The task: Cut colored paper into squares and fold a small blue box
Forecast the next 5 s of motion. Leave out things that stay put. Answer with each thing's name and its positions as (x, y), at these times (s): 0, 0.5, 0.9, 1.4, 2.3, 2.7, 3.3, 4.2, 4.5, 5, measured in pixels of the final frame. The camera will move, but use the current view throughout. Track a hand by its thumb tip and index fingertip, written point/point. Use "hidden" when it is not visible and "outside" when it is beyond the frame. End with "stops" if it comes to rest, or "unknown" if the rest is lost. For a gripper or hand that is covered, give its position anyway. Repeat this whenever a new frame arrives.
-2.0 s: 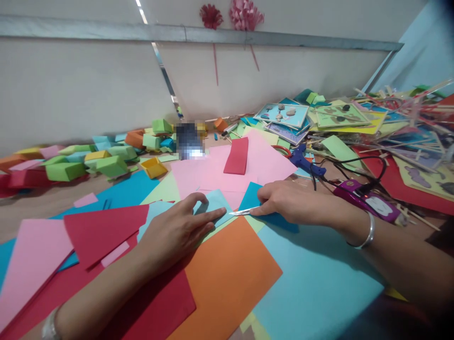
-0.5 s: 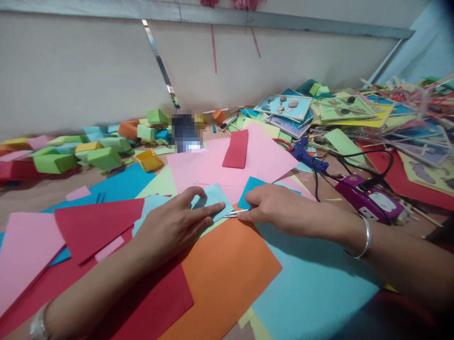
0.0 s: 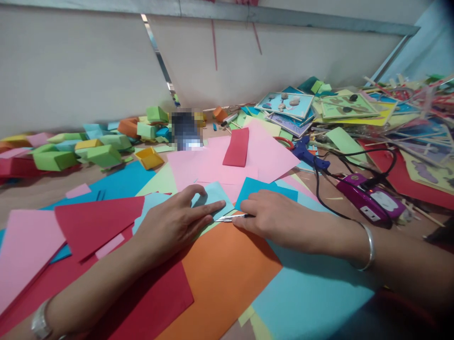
silver utility knife: (243, 216) (244, 200) (243, 208) (245, 212) (241, 223) (239, 227) (238, 231) (227, 263) (233, 256) (260, 224)
light blue paper sheet: (211, 198) (213, 199) (216, 200) (216, 202) (220, 202) (218, 204) (217, 208) (218, 210) (217, 208) (215, 208)
left hand: (208, 211)/(222, 205) (204, 216)/(215, 213) (204, 225)/(223, 209) (205, 228)/(223, 210) (215, 231)/(232, 211) (214, 225)/(225, 221) (204, 256)/(221, 224) (202, 259)/(220, 225) (205, 255)/(222, 221) (216, 247)/(217, 186)
right hand: (248, 222)/(246, 227) (246, 197)/(258, 200) (269, 202)/(256, 214) (247, 211)/(264, 213) (249, 224)/(265, 225) (238, 225)/(256, 227) (238, 230)/(258, 230) (227, 272)/(243, 264) (261, 236)/(243, 257) (280, 206)/(263, 225)

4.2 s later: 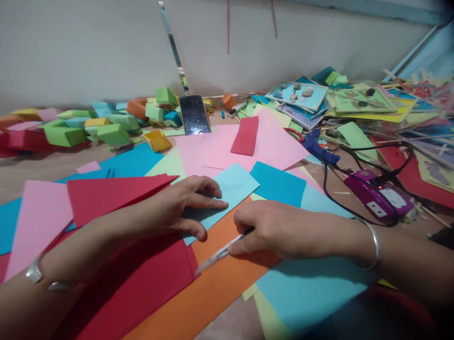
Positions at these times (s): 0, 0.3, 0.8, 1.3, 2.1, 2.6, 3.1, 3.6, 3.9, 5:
silver utility knife: (238, 240) (244, 234) (270, 208) (247, 199) (220, 235) (238, 238) (257, 237) stops
light blue paper sheet: (226, 195) (224, 193) (223, 192) (218, 195) (215, 198) (217, 196) (189, 174) (203, 227) (214, 161) (252, 203)
left hand: (209, 239)/(227, 209) (212, 236)/(229, 206) (221, 229)/(225, 171) (211, 194)/(217, 156) (194, 236)/(220, 200) (202, 225)/(219, 187) (203, 189)/(191, 168) (229, 200)/(235, 200) (223, 191)/(222, 204) (220, 189)/(213, 202)
right hand: (233, 252)/(248, 246) (267, 221)/(248, 240) (287, 194)/(268, 212) (270, 196)/(251, 205) (231, 237)/(231, 238) (261, 226)/(242, 241) (252, 191)/(240, 171) (253, 209)/(242, 209) (255, 185)/(262, 198) (259, 182)/(257, 179)

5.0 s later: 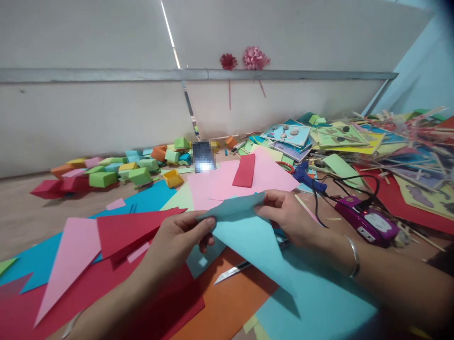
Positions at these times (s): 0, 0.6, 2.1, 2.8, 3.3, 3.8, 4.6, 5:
silver utility knife: (245, 265) (245, 265) (245, 265) (253, 261) (259, 200) (258, 208) (260, 219) (260, 222)
light blue paper sheet: (248, 231) (252, 236) (255, 250) (205, 223) (214, 238) (222, 232) (225, 226) (226, 226)
left hand: (222, 220)/(217, 231) (207, 227)/(210, 225) (224, 227)/(217, 231) (205, 218)/(205, 192) (216, 223)/(219, 213) (217, 230)/(223, 211) (210, 244)/(231, 231) (210, 238)/(230, 230)
right hand: (253, 213)/(252, 210) (268, 211)/(260, 214) (262, 227)/(270, 231) (259, 266)/(257, 261) (268, 200)/(263, 203) (267, 204)/(263, 208) (268, 213)/(271, 223) (267, 216)/(269, 225)

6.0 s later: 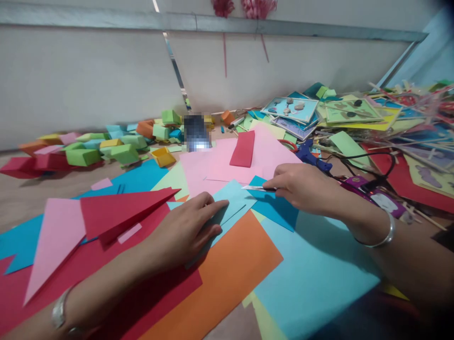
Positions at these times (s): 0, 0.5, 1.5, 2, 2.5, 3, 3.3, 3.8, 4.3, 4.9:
silver utility knife: (268, 189) (265, 200) (253, 211) (251, 217) (241, 228) (229, 245) (231, 259) (254, 248) stops
light blue paper sheet: (226, 208) (225, 208) (230, 212) (230, 211) (227, 213) (228, 211) (228, 214) (223, 215) (228, 218) (228, 218)
small light blue paper scrap: hidden hidden hidden hidden hidden hidden hidden (247, 188) (320, 151) (320, 151)
left hand: (216, 221)/(226, 206) (220, 220)/(226, 205) (221, 220)/(231, 219) (218, 227)/(231, 220) (214, 235)/(233, 221) (210, 240)/(233, 221) (208, 238)/(236, 212) (219, 208)/(219, 185) (219, 221)/(221, 194) (215, 219)/(227, 200)
right hand: (278, 190)/(270, 195) (278, 201)/(268, 207) (264, 209)/(261, 218) (255, 216)/(268, 222) (239, 230)/(249, 232) (230, 250)/(236, 250) (241, 257)/(253, 260) (257, 182)/(254, 190) (271, 173)/(265, 172) (289, 156)/(283, 148)

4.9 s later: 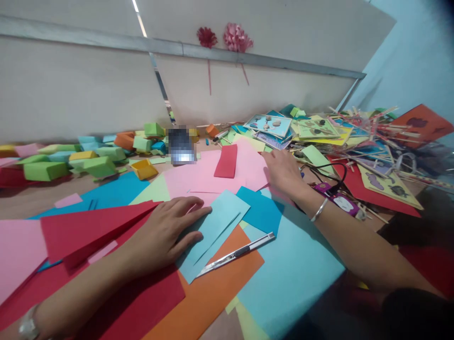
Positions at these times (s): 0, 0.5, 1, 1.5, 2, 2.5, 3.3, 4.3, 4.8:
light blue paper sheet: (213, 227) (213, 227) (213, 227) (213, 227) (212, 224) (213, 203) (204, 212) (114, 214) (118, 219)
light blue paper rectangle: (220, 241) (220, 241) (220, 241) (220, 241) (220, 241) (220, 241) (220, 241) (206, 231) (237, 176)
red and yellow scissors: hidden (253, 161) (256, 151) (260, 136) (248, 160) stops
pink paper sheet: (250, 164) (223, 170) stops
small folded red paper: (226, 161) (204, 175) (200, 167) stops
left hand: (199, 229)/(211, 210) (200, 229)/(211, 211) (201, 229)/(212, 210) (201, 228)/(212, 210) (199, 223)/(201, 220) (167, 185)/(160, 187) (178, 196)/(186, 180) (152, 173)/(157, 188) (158, 177)/(154, 194)
right hand: (268, 167)/(263, 159) (252, 187)/(232, 173) (265, 161)/(262, 166) (265, 142)/(267, 150) (237, 183)/(230, 183) (241, 193)/(244, 197) (226, 211)/(238, 212) (240, 231)/(234, 231) (251, 176)/(242, 158)

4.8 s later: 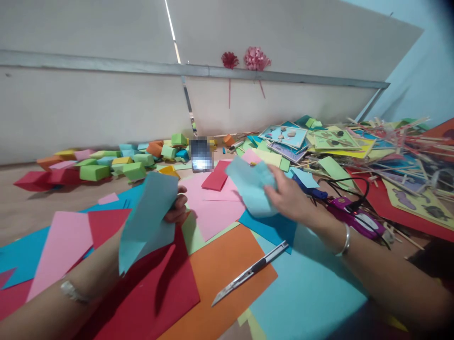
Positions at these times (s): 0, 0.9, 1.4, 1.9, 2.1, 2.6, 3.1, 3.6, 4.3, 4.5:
silver utility knife: (253, 270) (253, 270) (253, 270) (253, 270) (253, 270) (254, 279) (254, 196) (266, 196) stops
light blue paper sheet: (149, 219) (221, 224) (219, 253) (216, 227) (225, 211) (219, 219) (221, 219) stops
light blue paper rectangle: (252, 186) (257, 186) (257, 186) (257, 186) (257, 186) (257, 186) (261, 173) (263, 170) stops
left hand: (182, 184)/(178, 198) (179, 177)/(183, 186) (219, 212)/(213, 219) (199, 197)/(194, 184) (207, 221)/(225, 206) (230, 253)/(237, 228) (227, 241)/(223, 208) (221, 234)/(210, 195) (222, 236)/(211, 203) (221, 235)/(211, 204)
right hand: (265, 186)/(257, 168) (238, 216)/(259, 219) (231, 234)/(237, 225) (239, 224)/(243, 225) (234, 217)/(239, 223) (270, 277)/(268, 274) (260, 201)/(263, 201) (273, 199)/(264, 196) stops

